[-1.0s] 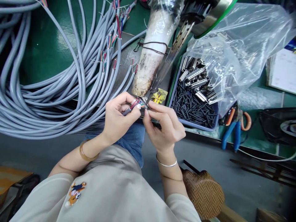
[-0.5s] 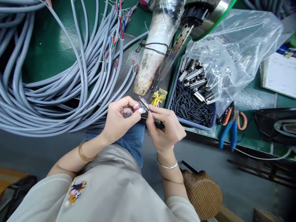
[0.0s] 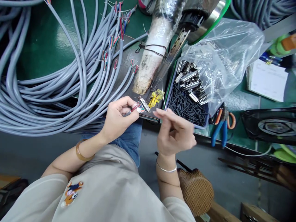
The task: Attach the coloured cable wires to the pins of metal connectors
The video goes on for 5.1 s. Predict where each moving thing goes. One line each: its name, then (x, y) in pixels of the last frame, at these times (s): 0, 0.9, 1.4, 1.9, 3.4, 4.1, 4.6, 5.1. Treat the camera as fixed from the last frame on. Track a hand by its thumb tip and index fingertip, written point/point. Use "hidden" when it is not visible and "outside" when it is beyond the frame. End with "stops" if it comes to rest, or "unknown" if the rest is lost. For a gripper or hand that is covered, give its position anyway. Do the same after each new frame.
thin silver solder wire: (163, 97) (157, 87) (162, 92) (168, 97) hidden hidden (158, 87) (158, 93)
left hand: (142, 112)/(137, 112) (143, 107)/(137, 108) (144, 103)/(138, 105) (142, 107)/(136, 108) (142, 105)/(138, 107) (141, 105)/(137, 109) (142, 105)/(140, 109) (144, 113)/(137, 113)
right hand: (159, 117)/(163, 110) (150, 114)/(151, 114) (148, 109)/(149, 110) (176, 116)/(189, 109) (149, 110)/(150, 111) stops

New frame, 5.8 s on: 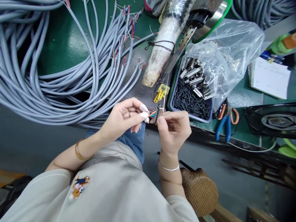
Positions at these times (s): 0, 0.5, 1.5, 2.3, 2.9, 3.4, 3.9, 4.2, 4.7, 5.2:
metal multi-pin connector: (158, 115) (149, 108) (153, 96) (157, 94) (154, 94) (156, 93) (155, 102) (152, 103) (157, 111) (169, 143)
grey cable with coloured wires: (143, 114) (140, 112) (143, 101) (142, 99) (142, 98) (142, 98) (143, 105) (138, 109) (139, 121) (157, 149)
thin silver solder wire: (166, 94) (182, 100) (168, 85) (167, 83) (168, 83) (175, 87) (186, 93) (166, 98) (173, 94) (169, 90)
left hand: (154, 117)/(145, 114) (152, 116)/(144, 115) (151, 103)/(147, 102) (154, 98)/(149, 98) (152, 99)/(146, 99) (152, 96)/(148, 98) (153, 107)/(146, 108) (140, 113)/(146, 109) (140, 124)/(148, 120) (160, 148)/(162, 152)
right hand: (156, 117)/(161, 120) (191, 115)/(195, 110) (156, 108)/(158, 109) (156, 103)/(158, 104) (155, 105)/(157, 106) (155, 102)/(157, 103) (182, 132)/(165, 128) (138, 119)/(140, 120) (159, 119)/(158, 122) (184, 99)/(187, 104)

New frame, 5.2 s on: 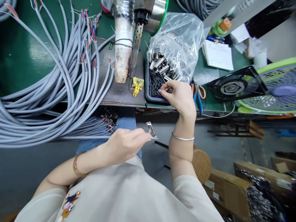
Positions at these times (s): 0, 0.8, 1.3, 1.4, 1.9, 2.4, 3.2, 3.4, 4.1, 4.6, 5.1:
metal multi-pin connector: (151, 129) (133, 106) (130, 103) (129, 103) (132, 104) (133, 102) (127, 99) (127, 96) (127, 90) stops
grey cable with coloured wires: (143, 138) (124, 117) (122, 117) (122, 118) (127, 118) (127, 113) (119, 108) (119, 104) (119, 99) stops
thin silver solder wire: (149, 52) (149, 52) (149, 52) (149, 52) (149, 52) (149, 52) (149, 90) (138, 84) (140, 81) stops
small black sleeve tube: (160, 92) (139, 110) (132, 112) (129, 112) hidden hidden hidden hidden hidden hidden hidden
left hand: (145, 136)/(148, 140) (130, 114)/(133, 115) (127, 115)/(129, 112) (127, 116)/(128, 111) (134, 120)/(136, 118) (130, 115)/(134, 116) (127, 106)/(121, 108) (128, 101)/(121, 103) (127, 95)/(124, 98) stops
right hand: (158, 88)/(161, 92) (140, 106)/(139, 109) (133, 110)/(133, 114) (130, 112)/(129, 114) (136, 105)/(132, 102) (136, 105)/(132, 100) (161, 104)/(166, 98) (136, 104)/(137, 103) (134, 99)/(136, 100) (134, 96)/(136, 97) (132, 96)/(134, 98)

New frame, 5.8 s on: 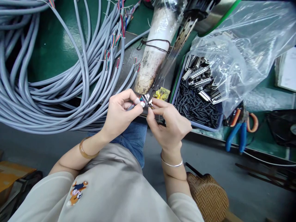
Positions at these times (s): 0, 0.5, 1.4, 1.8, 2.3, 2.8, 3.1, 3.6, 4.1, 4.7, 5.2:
metal multi-pin connector: (147, 101) (147, 105) (144, 113) (144, 106) (149, 100) (146, 101) (145, 103) (146, 100) (146, 102) (145, 110) (145, 119)
grey cable with coloured wires: (132, 107) (133, 112) (128, 115) (130, 114) (132, 106) (132, 107) (132, 111) (132, 107) (132, 108) (133, 110) (132, 123)
thin silver solder wire: (163, 86) (178, 104) (157, 98) (158, 96) (162, 87) (164, 87) (164, 88) (163, 87) (163, 87) (167, 96) (172, 106)
left hand: (146, 106)/(137, 107) (144, 112)/(137, 113) (140, 110)/(139, 112) (141, 111)/(141, 111) (144, 102)/(142, 104) (144, 105)/(141, 106) (145, 108)/(141, 110) (144, 102)/(143, 104) (145, 105)/(142, 106) (143, 109)/(141, 109) (140, 127)/(136, 114)
right hand: (148, 109)/(147, 114) (180, 124)/(202, 117) (150, 119)/(151, 121) (149, 116)/(149, 120) (151, 108)/(151, 113) (149, 109)/(150, 114) (148, 109)/(149, 116) (149, 108)/(150, 114) (149, 110)/(149, 116) (148, 112)/(149, 118) (182, 130)/(177, 131)

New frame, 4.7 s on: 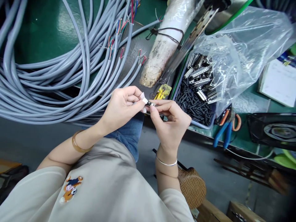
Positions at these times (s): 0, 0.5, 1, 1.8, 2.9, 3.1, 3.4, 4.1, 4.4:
metal multi-pin connector: (149, 104) (147, 113) (140, 120) (140, 127) (146, 118) (146, 118) (144, 123) (143, 130) (143, 137)
grey cable with coloured wires: (136, 104) (134, 116) (127, 124) (124, 131) (130, 126) (129, 127) (128, 128) (127, 132) (127, 138)
thin silver solder wire: (174, 91) (179, 101) (187, 119) (169, 101) (162, 99) (162, 101) (165, 103) (165, 97) (167, 103)
left hand: (147, 103)/(144, 102) (142, 121)/(138, 108) (135, 126)/(132, 117) (133, 133)/(132, 132) (138, 129)/(139, 123) (137, 130)/(139, 124) (136, 131)/(137, 129) (136, 134)/(133, 136) (134, 138)/(134, 138)
right hand: (151, 106)/(152, 112) (187, 124)/(183, 125) (203, 169)/(183, 145) (136, 124)/(140, 121) (151, 121)/(148, 114) (151, 121)/(147, 114) (149, 121)/(147, 120) (141, 118)/(144, 128) (168, 126)/(161, 121)

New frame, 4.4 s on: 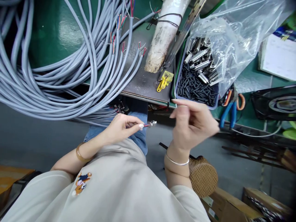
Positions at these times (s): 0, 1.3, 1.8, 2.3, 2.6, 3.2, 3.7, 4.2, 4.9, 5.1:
grey cable with coloured wires: (142, 57) (142, 108) (149, 112) (145, 108) (141, 105) (159, 134) (141, 107) (145, 110) (144, 109) (143, 107)
thin silver solder wire: (175, 83) (190, 82) (194, 84) (198, 86) (189, 76) (190, 86) (165, 89) (170, 83) (170, 83) (170, 80)
left hand: (144, 125)/(144, 127) (150, 103)/(146, 103) (151, 108)/(146, 107) (152, 105)/(145, 103) (152, 103)/(142, 95) (170, 140)/(166, 142) (152, 106)/(147, 109) (155, 111)/(148, 111) (152, 106)/(150, 109) (154, 104)/(147, 109)
right hand: (178, 104)/(171, 101) (192, 114)/(187, 111) unknown

